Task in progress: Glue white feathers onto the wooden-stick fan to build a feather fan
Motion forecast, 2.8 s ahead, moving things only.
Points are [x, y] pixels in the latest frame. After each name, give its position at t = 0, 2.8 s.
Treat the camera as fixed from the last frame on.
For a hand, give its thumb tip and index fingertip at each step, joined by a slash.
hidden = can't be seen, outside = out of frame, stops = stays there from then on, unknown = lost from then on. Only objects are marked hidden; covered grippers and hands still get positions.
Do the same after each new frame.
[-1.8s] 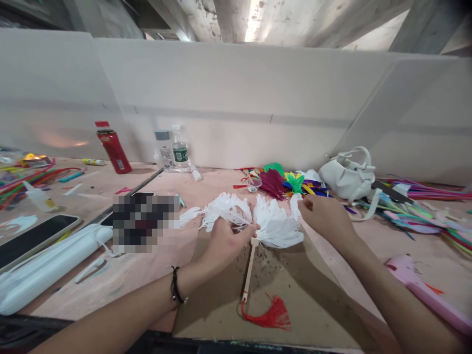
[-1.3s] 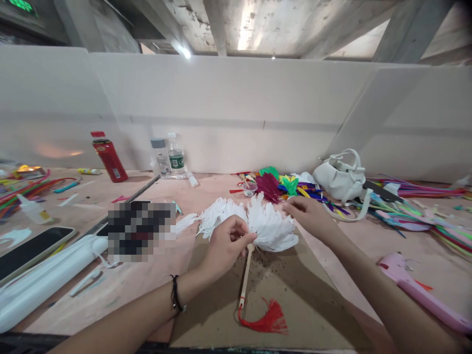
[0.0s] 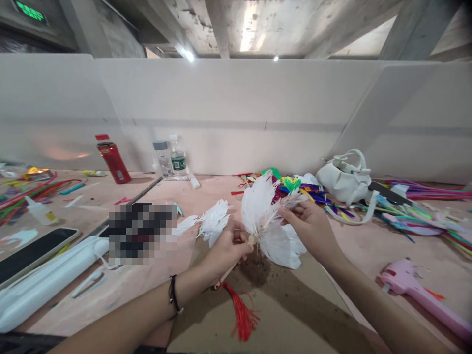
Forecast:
left hand: [256, 246]/[249, 238] [256, 237]/[246, 253]
right hand: [276, 207]/[279, 208] [286, 212]/[275, 204]

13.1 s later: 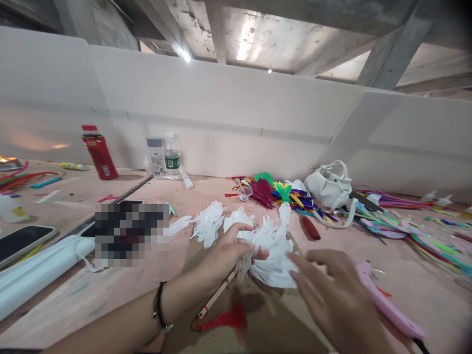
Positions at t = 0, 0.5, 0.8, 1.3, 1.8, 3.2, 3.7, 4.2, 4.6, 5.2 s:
white feather fan with wooden handle and red tassel: [258, 258] [256, 255] [254, 253] [248, 228] [254, 232] [260, 238] [261, 240] [260, 239] [254, 234] [258, 241]
single white feather: hidden [246, 225] [285, 196] [286, 201] [281, 205] [275, 212] hidden hidden hidden hidden
right hand: [305, 270]/[295, 253] [258, 230]/[258, 237] [278, 200]/[281, 204] [279, 205]/[281, 202] [270, 211]/[273, 209] [280, 203]/[281, 197] [282, 202]/[287, 193] [280, 201]/[284, 194] [286, 197]/[287, 187] [264, 225]/[264, 230]

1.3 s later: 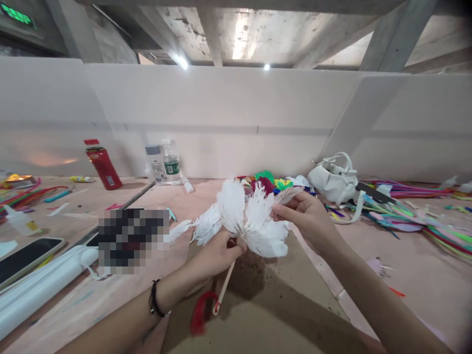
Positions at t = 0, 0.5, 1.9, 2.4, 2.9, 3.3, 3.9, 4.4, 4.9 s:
white feather fan with wooden handle and red tassel: [246, 230] [251, 235] [256, 241] [256, 242] [256, 242] [250, 236] [254, 244] [254, 247] [253, 248]
single white feather: [280, 201] [275, 205] [270, 213] hidden hidden hidden hidden hidden hidden
left hand: [247, 246]/[244, 244] [250, 250]/[246, 250] [251, 240]/[239, 264] [253, 241]/[238, 266] [251, 241]/[238, 266] [242, 235]/[230, 259] [253, 243]/[244, 257] [255, 244]/[246, 253] [252, 247]/[247, 252]
right hand: [272, 205]/[276, 202] [264, 212]/[267, 209] [274, 203]/[276, 196] [276, 202]/[281, 193] [275, 201]/[279, 194] [281, 197]/[281, 186] [259, 227]/[260, 232] [257, 232]/[258, 242] [255, 234]/[256, 243]

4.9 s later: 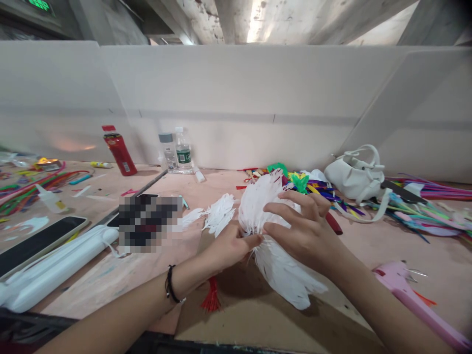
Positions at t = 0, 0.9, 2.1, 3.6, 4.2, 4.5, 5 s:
white feather fan with wooden handle and red tassel: [267, 238] [274, 238] [273, 236] [277, 245] [277, 245] [276, 242] [270, 230]
left hand: [265, 237]/[260, 242] [275, 238]/[267, 246] [266, 233]/[257, 248] [270, 243]/[265, 245] [265, 240]/[259, 258] [269, 237]/[263, 248] [268, 229]/[262, 238]
right hand: [270, 225]/[270, 234] [282, 215]/[285, 212] [319, 176]/[315, 185] [292, 199]/[298, 205] [291, 199]/[297, 205] [293, 195]/[299, 203] [321, 174]/[309, 184]

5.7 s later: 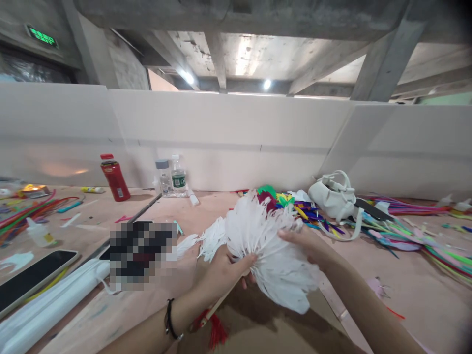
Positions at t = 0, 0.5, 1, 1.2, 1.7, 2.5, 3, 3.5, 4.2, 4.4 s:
white feather fan with wooden handle and red tassel: [261, 254] [258, 251] [244, 241] [242, 239] [258, 241] [267, 270] stops
small bunch of white feathers: hidden [210, 239] [210, 239] [210, 239] [210, 239] [211, 241] [236, 219] [272, 241] [269, 248] [268, 250]
left hand: [261, 253]/[255, 264] [259, 250]/[255, 257] [246, 241]/[242, 240] [245, 239]/[241, 239] [259, 260]/[257, 250] [199, 252]/[198, 252] [231, 234]/[226, 239] [253, 260]/[249, 275] [254, 267]/[249, 281] [256, 271]/[253, 283]
right hand: [278, 228]/[271, 219] [292, 209]/[289, 210] [284, 218]/[272, 223] [274, 232]/[264, 239] [278, 238]/[273, 225] [281, 245]/[280, 235] [261, 242]/[258, 239] [256, 243]/[261, 254] [258, 240]/[266, 255] [257, 244]/[264, 260]

